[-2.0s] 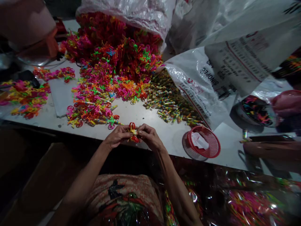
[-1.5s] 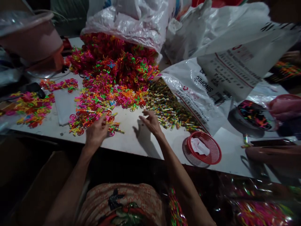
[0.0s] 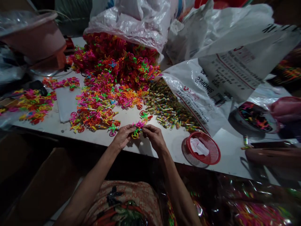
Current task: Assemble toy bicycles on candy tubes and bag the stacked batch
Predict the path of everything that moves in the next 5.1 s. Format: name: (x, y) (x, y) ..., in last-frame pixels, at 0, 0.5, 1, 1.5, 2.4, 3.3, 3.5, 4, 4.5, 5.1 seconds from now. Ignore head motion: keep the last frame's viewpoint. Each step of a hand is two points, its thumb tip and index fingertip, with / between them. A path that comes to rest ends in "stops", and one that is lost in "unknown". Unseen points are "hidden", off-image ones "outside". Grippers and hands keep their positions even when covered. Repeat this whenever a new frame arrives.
green toy bicycle with pink and yellow wheels: (138, 129) (137, 131) (116, 115) hidden hidden hidden hidden hidden hidden hidden
pink toy bicycle with yellow wheels: hidden hidden hidden hidden (134, 129) (138, 134) (137, 134) (115, 109) hidden hidden
green toy bicycle with red wheels: (145, 116) (145, 116) (145, 116) (145, 116) (145, 116) (145, 116) (145, 116) (145, 116) (145, 116) (145, 134)
candy tube: (142, 129) (140, 131) (122, 120) hidden hidden hidden hidden hidden hidden hidden
candy tube: hidden hidden hidden (159, 114) (147, 130) (143, 135) (142, 134) (120, 115) hidden hidden
candy tube: hidden hidden hidden hidden hidden hidden hidden (160, 121) (157, 128) (149, 134)
left hand: (138, 128)/(136, 127) (138, 129)/(134, 130) (115, 115)/(113, 112) (144, 124)/(144, 123) (137, 130)/(131, 126) (139, 136)/(137, 132) (139, 136)/(135, 131) (118, 115)/(118, 108) (144, 121)/(146, 119) (147, 136)/(146, 132)
right hand: (142, 128)/(142, 129) (138, 130)/(141, 133) (139, 124)/(138, 122) (159, 120)/(157, 121) (153, 132)/(148, 127) (145, 132)/(143, 134) (144, 132)/(142, 135) (157, 122)/(155, 120) (160, 125)/(160, 123) (150, 132)/(150, 132)

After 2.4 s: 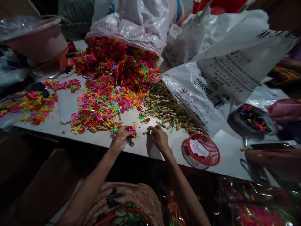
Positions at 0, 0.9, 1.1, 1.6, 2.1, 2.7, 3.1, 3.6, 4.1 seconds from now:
pink toy bicycle with yellow wheels: (134, 131) (138, 136) (136, 135) (116, 110) hidden hidden hidden hidden hidden
green toy bicycle with red wheels: (144, 117) (144, 117) (144, 117) (144, 117) (145, 118) (145, 135) (140, 136) (120, 129) hidden
candy tube: (147, 132) (143, 136) (141, 136) (121, 116) hidden hidden hidden hidden hidden
candy tube: hidden hidden hidden (160, 123) (157, 129) (149, 135) (143, 137) (122, 137) (122, 137)
left hand: (137, 131)/(131, 127) (139, 137)/(137, 133) (139, 137)/(135, 132) (118, 116)/(118, 109) (144, 122)/(145, 121) (147, 137)/(146, 133) (141, 136)/(142, 134) (124, 106)/(128, 102) (142, 107)/(146, 105)
right hand: (153, 134)/(148, 128) (145, 133)/(142, 136) (144, 133)/(142, 136) (157, 123)/(155, 122) (159, 126)/(160, 125) (150, 133)/(150, 134) (144, 133)/(144, 135) (152, 114)/(148, 111) (155, 122)/(153, 120)

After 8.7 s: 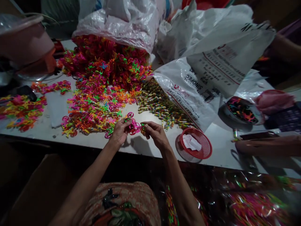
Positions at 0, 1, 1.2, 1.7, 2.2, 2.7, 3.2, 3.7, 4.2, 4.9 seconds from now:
magenta toy bicycle: hidden (133, 125) (133, 124) (129, 131) (130, 137) (131, 137) (129, 136) (101, 115) hidden hidden
toy bicycle with pink and yellow wheels: hidden (139, 134) (140, 133) (144, 117) (144, 117) (144, 117) (144, 117) (144, 117) (148, 120) (138, 132)
candy tube: (141, 130) (141, 130) (141, 130) (141, 130) (141, 130) (141, 130) (141, 130) (141, 130) (153, 131) (142, 133)
candy tube: (143, 125) (141, 125) (140, 125) (144, 123) (140, 138) (135, 134) (133, 134) hidden hidden hidden
right hand: (144, 125)/(140, 124) (141, 124)/(139, 127) (139, 124)/(137, 128) (143, 121)/(141, 117) (139, 136)/(139, 133) (135, 133)/(135, 132) (131, 134)/(134, 128) (144, 126)/(145, 124) (150, 133)/(152, 133) (143, 133)/(143, 131)

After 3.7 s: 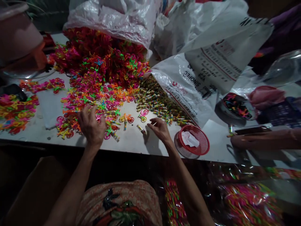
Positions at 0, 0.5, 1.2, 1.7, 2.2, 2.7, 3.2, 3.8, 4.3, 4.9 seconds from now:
toy bicycle with pink and yellow wheels: (143, 115) (147, 117) (137, 131) (134, 132) (125, 130) hidden hidden hidden hidden hidden
pink toy bicycle: hidden hidden hidden hidden hidden hidden (118, 97) (131, 122) (134, 129) (132, 132)
candy tube: (141, 129) (152, 129) (142, 133) (138, 133) (127, 130) (98, 100) hidden hidden hidden hidden
candy tube: hidden hidden hidden hidden hidden (140, 106) (145, 117) (139, 122) (138, 128) (136, 132)
left hand: (108, 114)/(106, 108) (146, 118)/(146, 115) (139, 132)/(136, 132) (137, 132)/(133, 132) (127, 130)/(125, 130) (100, 104)/(102, 101) (119, 100)/(120, 96) (134, 121)/(128, 118) (136, 128)/(133, 127) (136, 131)/(133, 132)
right hand: (143, 124)/(144, 122) (149, 131)/(151, 130) (142, 131)/(143, 130) (138, 133)/(139, 131) (128, 131)/(129, 129) (141, 110)/(136, 108) (147, 120)/(145, 118) (137, 123)/(137, 123) (140, 128)/(138, 128) (135, 129)/(136, 132)

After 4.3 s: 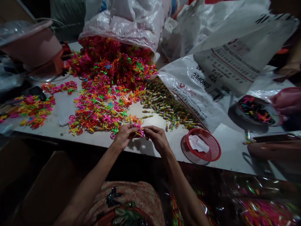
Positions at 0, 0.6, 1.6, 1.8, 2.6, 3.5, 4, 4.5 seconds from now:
pink toy bicycle: (139, 130) (137, 133) (133, 123) (133, 123) hidden hidden hidden hidden
toy bicycle with red and lime wheels: hidden hidden (127, 97) (131, 106) (142, 129) (139, 134) (132, 124) (132, 124)
candy tube: (143, 129) (141, 133) (140, 122) (140, 122) hidden hidden hidden hidden
candy tube: hidden hidden (151, 117) (150, 116) (144, 126) (142, 133) (141, 124) (141, 124)
left hand: (141, 128)/(137, 128) (140, 132)/(138, 132) (130, 96)/(126, 98) (135, 105)/(133, 104) (143, 128)/(142, 124) (139, 133)/(140, 129) (126, 116)/(129, 110) (137, 106)/(142, 105)
right hand: (144, 128)/(142, 129) (140, 130)/(141, 133) (149, 118)/(150, 120) (147, 116)/(147, 117) (144, 128)/(142, 125) (142, 132)/(142, 131) (143, 118)/(142, 116) (150, 118)/(150, 118)

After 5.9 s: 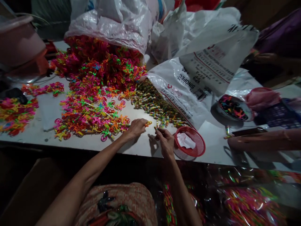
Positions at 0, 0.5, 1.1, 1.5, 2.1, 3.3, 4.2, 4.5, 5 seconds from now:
orange toy bicycle with crimson and yellow wheels: (147, 124) (142, 129) (133, 132) (132, 131) (131, 128) (125, 120) (125, 120) (125, 120) hidden
orange toy bicycle with pink and yellow wheels: hidden hidden hidden hidden hidden (129, 106) (136, 136) (136, 138) (129, 123)
candy tube: (156, 129) (147, 132) (140, 132) (138, 131) (137, 131) hidden hidden hidden hidden
candy tube: hidden hidden hidden hidden hidden (153, 123) (139, 136) (139, 137) (133, 128)
left hand: (146, 127)/(149, 126) (145, 125)/(145, 129) (138, 131)/(137, 129) (135, 131)/(134, 132) (133, 128)/(132, 130) (130, 108)/(129, 108) (136, 138)/(136, 129) (136, 139)/(138, 130) (128, 121)/(133, 114)
right hand: (156, 129)/(156, 128) (148, 132)/(146, 130) (141, 132)/(142, 132) (140, 130)/(140, 131) (137, 128)/(137, 131) (154, 126)/(152, 126) (139, 133)/(141, 133) (139, 135)/(140, 134) (136, 127)/(136, 127)

